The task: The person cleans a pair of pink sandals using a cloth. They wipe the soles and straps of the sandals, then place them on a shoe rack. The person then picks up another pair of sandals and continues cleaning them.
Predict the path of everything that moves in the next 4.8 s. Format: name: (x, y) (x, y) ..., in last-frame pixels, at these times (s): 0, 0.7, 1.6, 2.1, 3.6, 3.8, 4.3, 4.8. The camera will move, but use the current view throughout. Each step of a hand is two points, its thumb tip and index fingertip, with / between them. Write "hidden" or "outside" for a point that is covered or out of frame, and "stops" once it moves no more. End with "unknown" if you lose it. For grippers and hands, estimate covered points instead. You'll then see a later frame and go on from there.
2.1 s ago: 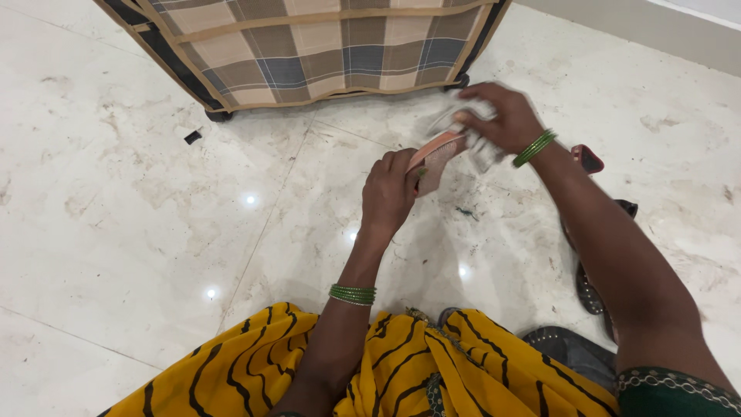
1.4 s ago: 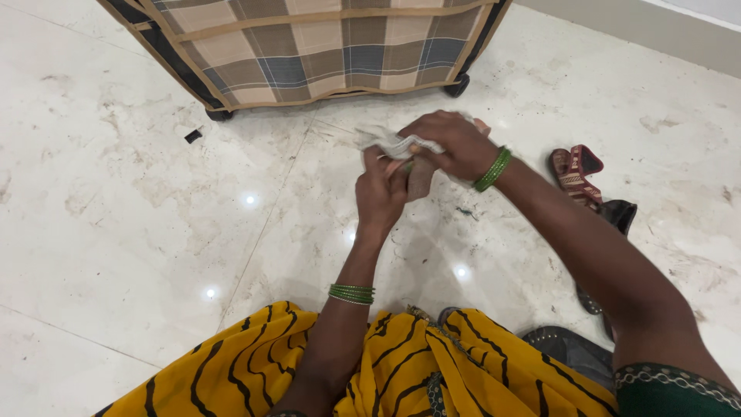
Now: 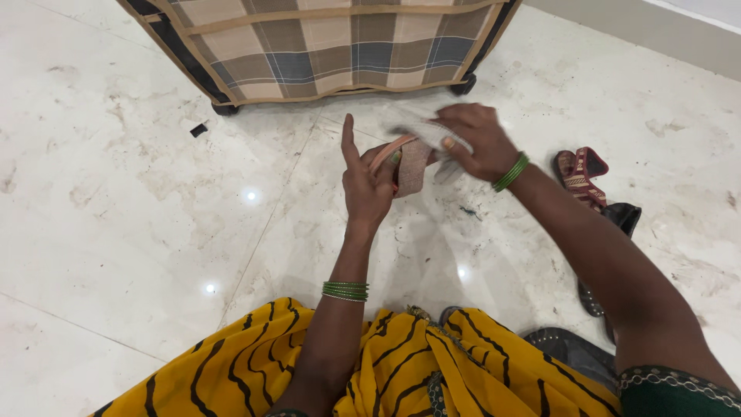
pink slide sandal: (417, 159) (416, 165) (408, 152) (407, 141) (344, 114) (334, 118) (330, 132) (351, 147)
white checked cloth: (433, 137) (412, 141) (448, 145) (459, 111) (396, 124) (385, 141) (410, 123) (416, 105)
left hand: (392, 157)/(347, 117) (390, 165)/(345, 116) (373, 155)/(324, 114) (351, 149)/(350, 137) (371, 155)/(368, 151) (357, 157)/(357, 152) (385, 165)/(372, 143) (356, 160)/(348, 153)
right hand: (443, 141)/(431, 125) (412, 135)/(408, 131) (436, 125)/(433, 120) (467, 76)/(457, 80) (402, 108)/(394, 103) (389, 137)/(390, 119) (411, 119)/(406, 102) (419, 107)/(423, 89)

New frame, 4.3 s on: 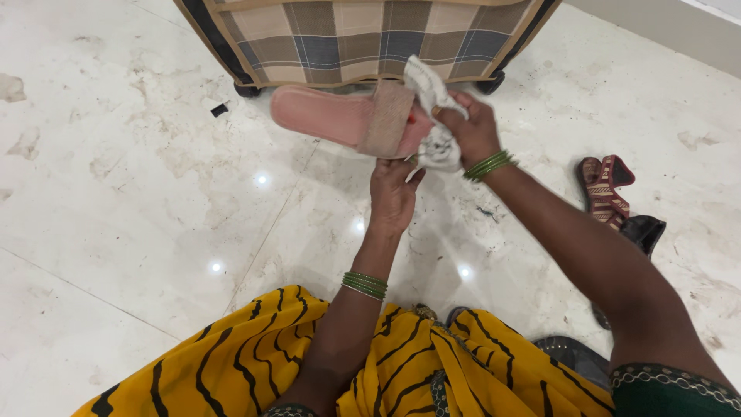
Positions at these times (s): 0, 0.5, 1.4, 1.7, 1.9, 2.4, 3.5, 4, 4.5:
pink slide sandal: (353, 120) (373, 138) (380, 137) (388, 131) (389, 131) (433, 114) (379, 97) (400, 118) (402, 115)
white checked cloth: (435, 118) (444, 100) (447, 112) (465, 128) (464, 123) (486, 101) (387, 128) (429, 135) (414, 123)
left hand: (406, 159)/(395, 136) (377, 151)/(369, 143) (384, 149)/(378, 142) (394, 144)/(386, 134) (390, 146)/(378, 138) (415, 155)/(423, 163) (374, 149)/(391, 143) (399, 145)/(401, 131) (401, 147)/(404, 131)
right hand: (437, 114)/(434, 96) (447, 102)/(452, 83) (442, 108)/(460, 81) (467, 74)/(465, 88) (483, 68)/(464, 100) (492, 62)/(483, 62) (385, 171)/(380, 140) (409, 114)/(415, 106) (422, 133)/(415, 105)

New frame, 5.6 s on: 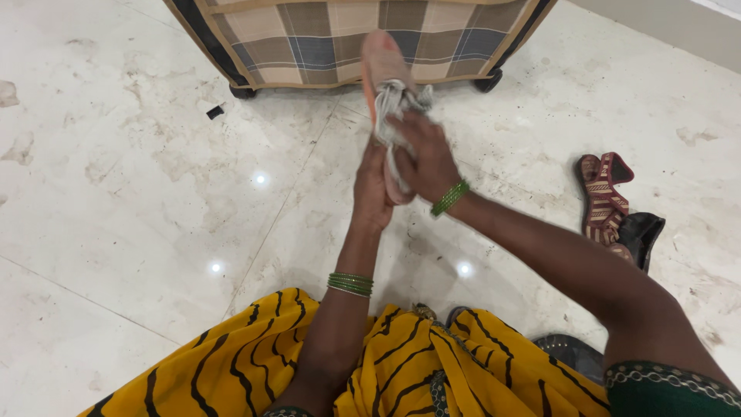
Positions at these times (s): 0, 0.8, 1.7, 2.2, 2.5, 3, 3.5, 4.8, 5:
pink slide sandal: (384, 107) (396, 97) (377, 88) (375, 93) (363, 92) (361, 94) (350, 91) (373, 100) (329, 107)
white checked cloth: (397, 116) (404, 127) (387, 114) (380, 114) (376, 125) (374, 141) (365, 132) (411, 131) (388, 186)
left hand: (376, 139)/(389, 125) (389, 144)/(392, 126) (365, 149)/(383, 135) (367, 143)/(382, 126) (361, 144)/(380, 130) (359, 146)/(376, 134) (353, 150)/(370, 134) (361, 137)/(381, 126) (327, 140)/(340, 120)
right hand: (401, 150)/(392, 117) (384, 105)/(399, 75) (364, 165)/(376, 117) (366, 129)/(382, 92) (366, 165)/(380, 123) (372, 192)/(370, 154) (369, 179)/(362, 148) (408, 116)/(409, 101) (377, 174)/(387, 137)

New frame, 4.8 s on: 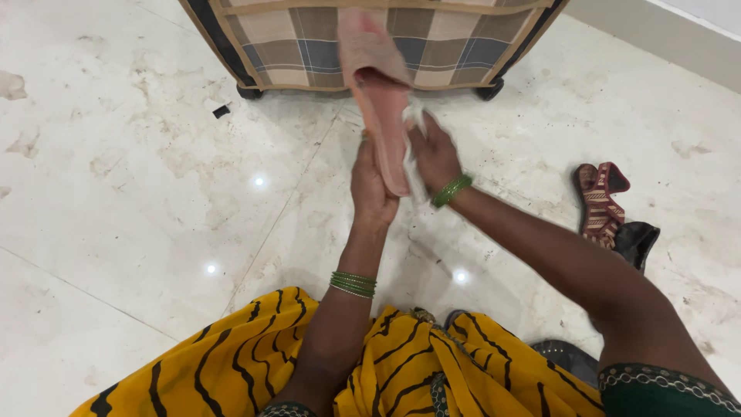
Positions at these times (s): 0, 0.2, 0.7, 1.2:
pink slide sandal: (380, 102) (337, 108) outside outside
white checked cloth: (416, 133) (392, 185) outside outside
left hand: (367, 137)/(386, 128) (334, 139)/(347, 121) outside outside
right hand: (413, 119)/(414, 104) (382, 174)/(392, 138) (354, 99)/(338, 14) outside

